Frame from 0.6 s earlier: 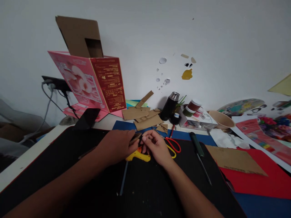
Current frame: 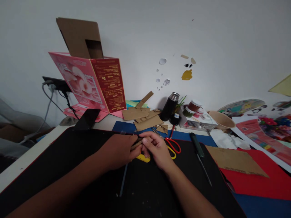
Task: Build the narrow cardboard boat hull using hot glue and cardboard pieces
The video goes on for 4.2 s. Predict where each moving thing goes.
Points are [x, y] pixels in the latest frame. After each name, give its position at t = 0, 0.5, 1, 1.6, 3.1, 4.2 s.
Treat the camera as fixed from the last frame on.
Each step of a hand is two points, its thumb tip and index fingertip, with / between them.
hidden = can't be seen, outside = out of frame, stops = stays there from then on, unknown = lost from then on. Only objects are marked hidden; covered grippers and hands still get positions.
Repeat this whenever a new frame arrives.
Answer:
left hand: [140, 146]/[135, 145] [142, 146]/[141, 151] [143, 147]/[142, 153] [143, 148]/[143, 154] [142, 147]/[140, 151] [142, 147]/[142, 151]

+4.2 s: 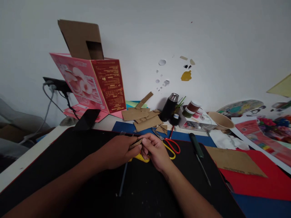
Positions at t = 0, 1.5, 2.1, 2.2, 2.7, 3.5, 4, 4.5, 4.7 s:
left hand: [141, 147]/[142, 151] [141, 146]/[140, 149] [140, 145]/[140, 147] [139, 144]/[137, 145] [137, 142]/[130, 143] stops
right hand: [143, 138]/[138, 139] [144, 137]/[144, 141] [144, 136]/[143, 139] [146, 135]/[143, 138] [143, 136]/[142, 136] [145, 133]/[144, 137] [144, 135]/[141, 139] stops

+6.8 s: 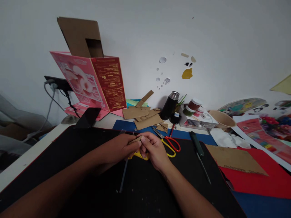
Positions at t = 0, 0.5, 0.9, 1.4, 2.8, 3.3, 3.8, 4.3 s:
narrow cardboard boat hull: [135, 141] [133, 139] [123, 147] [125, 151] [138, 150] [132, 140] [123, 143] [120, 153]
left hand: [143, 143]/[141, 155] [142, 136]/[139, 147] [131, 115]/[134, 127] [131, 119]/[136, 128] [135, 122]/[142, 124] [127, 114]/[135, 116] [126, 117]/[136, 118] [135, 122]/[143, 131]
right hand: [141, 137]/[137, 138] [144, 134]/[138, 135] [141, 137]/[134, 137] [124, 153]/[127, 152] [143, 136]/[135, 144] [141, 135]/[143, 144] [145, 132]/[139, 141] [152, 128]/[143, 134]

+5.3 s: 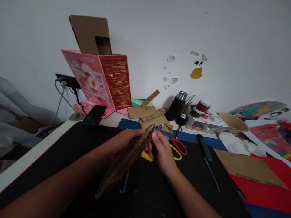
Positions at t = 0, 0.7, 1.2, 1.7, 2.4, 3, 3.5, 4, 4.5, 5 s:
narrow cardboard boat hull: [126, 160] [133, 167] [130, 161] [131, 157] [135, 158] [140, 152] [142, 153] [142, 139] [149, 146] [149, 137]
left hand: [147, 129]/[149, 148] [151, 133]/[156, 145] [148, 131]/[150, 138] [149, 131]/[151, 141] [150, 132]/[153, 138] [152, 137]/[154, 143] [152, 139]/[154, 140] [150, 133]/[150, 132] [155, 143]/[155, 129] [154, 147]/[153, 128]
right hand: [152, 132]/[149, 140] [154, 132]/[150, 140] [153, 131]/[152, 143] [153, 131]/[151, 137] [154, 130]/[153, 139] [159, 128]/[158, 139] [158, 128]/[156, 135] [158, 129]/[152, 136] [151, 135]/[151, 139] [153, 134]/[152, 138]

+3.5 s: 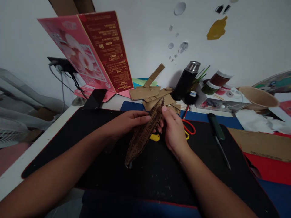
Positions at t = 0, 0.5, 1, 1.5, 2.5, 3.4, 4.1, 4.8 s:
narrow cardboard boat hull: [144, 133] [144, 119] [152, 127] [152, 117] [127, 101] [116, 101] [125, 110] [124, 109]
yellow hot glue gun: [154, 137] [154, 137] [154, 137] [154, 137] [141, 132] [154, 104] [164, 105] [161, 110]
left hand: [155, 118]/[158, 121] [152, 112]/[153, 112] [158, 122]/[159, 109] [158, 127]/[157, 108] [133, 106]/[130, 95] [117, 109]/[115, 98] [125, 118]/[122, 105] [124, 117]/[120, 104]
right hand: [162, 106]/[160, 115] [161, 108]/[156, 116] [154, 115]/[155, 120] [156, 114]/[156, 119] [143, 140]/[146, 125] [156, 109]/[157, 117] [162, 106]/[155, 117] [154, 112]/[152, 129]

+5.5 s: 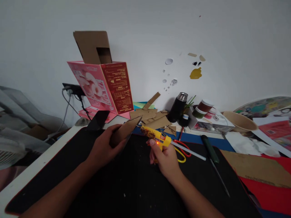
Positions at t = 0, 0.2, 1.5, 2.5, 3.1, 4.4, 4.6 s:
yellow hot glue gun: [157, 137] [158, 136] [165, 132] [165, 132] [165, 132] [163, 133] [162, 133]
right hand: [150, 138]/[149, 154] [151, 137]/[151, 152] [157, 133]/[156, 147] [157, 133]/[157, 149] [157, 133]/[158, 150] [156, 134]/[157, 151] [155, 135]/[157, 153]

